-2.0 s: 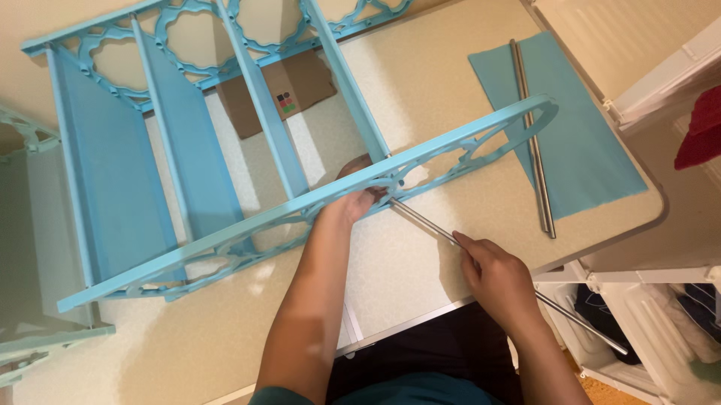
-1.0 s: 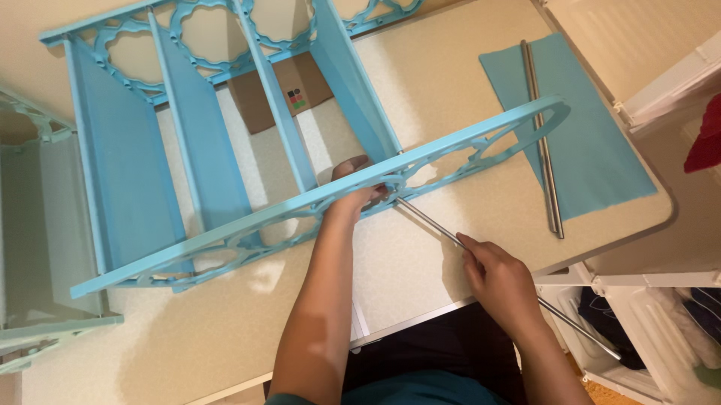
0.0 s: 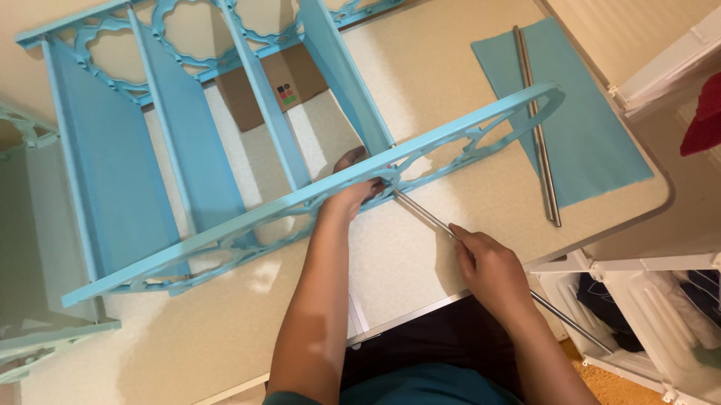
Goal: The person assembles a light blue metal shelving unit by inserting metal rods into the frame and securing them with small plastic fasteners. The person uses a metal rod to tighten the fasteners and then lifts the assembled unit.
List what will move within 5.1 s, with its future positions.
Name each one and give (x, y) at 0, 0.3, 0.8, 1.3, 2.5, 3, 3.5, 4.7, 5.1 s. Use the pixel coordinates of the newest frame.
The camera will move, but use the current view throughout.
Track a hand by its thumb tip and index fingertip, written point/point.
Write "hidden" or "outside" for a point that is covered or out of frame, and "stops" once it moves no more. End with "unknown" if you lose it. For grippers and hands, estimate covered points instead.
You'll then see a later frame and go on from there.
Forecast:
metal rod: (500, 270) (494, 274) (469, 277) (461, 280) (478, 274) stops
left hand: (379, 154)/(376, 148) (385, 163)/(375, 150) (390, 175)/(365, 147) (392, 179)/(368, 143) (385, 173)/(377, 157) (384, 175)/(367, 150) (389, 170)/(378, 157) (388, 174)/(385, 171) (388, 175)/(386, 164)
right hand: (458, 245)/(453, 225) (452, 247)/(448, 227) (440, 255)/(439, 236) (439, 264)/(437, 242) (447, 255)/(445, 234) stops

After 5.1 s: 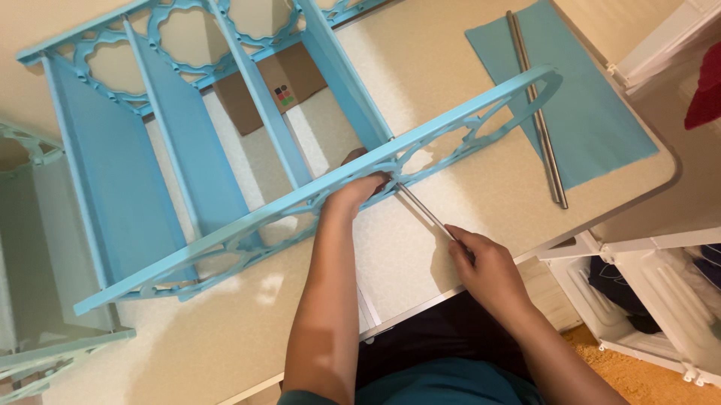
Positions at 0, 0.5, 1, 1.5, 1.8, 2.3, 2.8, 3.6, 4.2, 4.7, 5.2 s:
metal rod: (482, 263) (488, 269) (488, 269) (482, 266) (477, 262) (471, 262) (473, 263) (473, 262) (473, 262) (467, 263) (447, 281)
left hand: (389, 171)/(386, 160) (385, 170)/(382, 153) (385, 170)/(386, 160) (386, 173)/(364, 144) (387, 172)/(365, 143) (384, 158)/(366, 142) (382, 159)/(367, 142) (384, 165)/(366, 144) (385, 165)/(365, 146) (392, 170)/(370, 144) (394, 168)/(372, 142)
right hand: (450, 245)/(449, 225) (452, 245)/(449, 224) (452, 246)/(448, 225) (450, 244)/(447, 224) (449, 246)/(447, 226) (449, 247)/(447, 226) (450, 246)/(446, 225) (450, 246)/(447, 227) (451, 246)/(447, 227) (445, 247)/(443, 228) (419, 237)/(430, 197)

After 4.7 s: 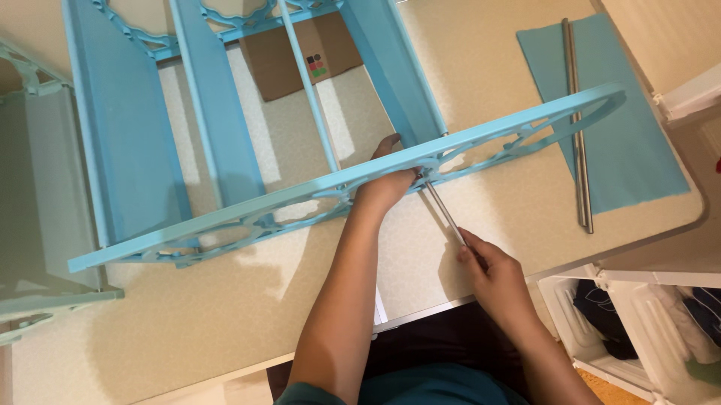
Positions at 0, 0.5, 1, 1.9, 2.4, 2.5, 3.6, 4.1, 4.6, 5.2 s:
metal rod: (482, 272) (461, 288) (443, 273) (447, 254) (432, 213) (435, 218) (434, 200) (434, 195) (428, 191) (426, 193)
left hand: (418, 165)/(398, 135) (420, 163)/(399, 133) (412, 150)/(412, 143) (416, 155)/(421, 161) (419, 153)/(423, 157) (415, 152)/(422, 157) (423, 165)/(403, 129) (421, 167)/(393, 127) (416, 169)/(420, 143) (419, 210)/(417, 170)
right hand: (463, 253)/(462, 233) (439, 239)/(455, 199) (434, 257)/(440, 221) (445, 265)/(450, 235) (431, 230)/(441, 199) (438, 260)/(444, 221) (438, 225)/(448, 185) (437, 210)/(446, 172) (431, 202)/(444, 165) (431, 204)/(435, 157)

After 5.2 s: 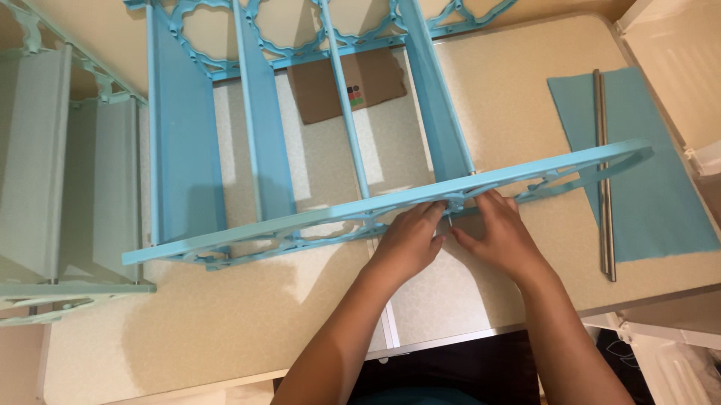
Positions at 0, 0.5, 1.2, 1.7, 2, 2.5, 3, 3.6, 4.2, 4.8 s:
left hand: (442, 238)/(443, 199) (443, 228)/(445, 204) (450, 230)/(444, 207) (448, 220)/(447, 208) stops
right hand: (454, 233)/(462, 188) (461, 231)/(455, 201) (459, 226)/(458, 204) (461, 224)/(463, 203) stops

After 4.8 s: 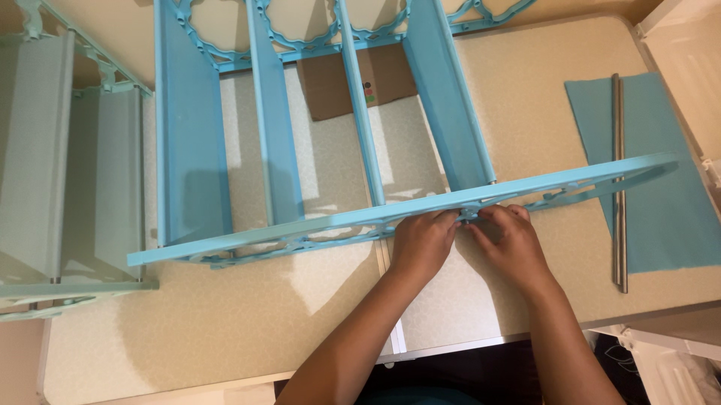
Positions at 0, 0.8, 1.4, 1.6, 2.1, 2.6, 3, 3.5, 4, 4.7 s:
left hand: (457, 223)/(460, 209) (455, 223)/(458, 213) (456, 223)/(459, 213) (456, 224)/(459, 214) (455, 222)/(458, 215) (457, 224)/(459, 212) (437, 227)/(445, 217) (448, 222)/(450, 214) (453, 222)/(450, 209) (446, 227)/(441, 203)
right hand: (471, 229)/(475, 212) (472, 231)/(477, 212) (471, 230)/(477, 212) (473, 230)/(477, 213) (472, 230)/(477, 211) (471, 227)/(475, 211) (459, 224)/(466, 214) (460, 225)/(460, 212) stops

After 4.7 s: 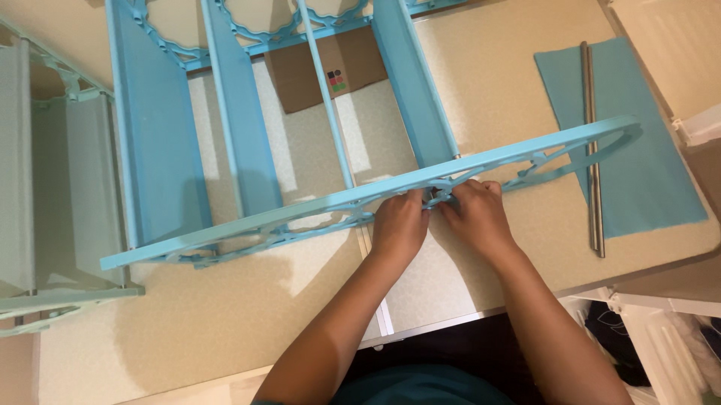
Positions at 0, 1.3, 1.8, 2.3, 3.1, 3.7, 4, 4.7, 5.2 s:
left hand: (426, 209)/(420, 186) (426, 216)/(426, 209) stops

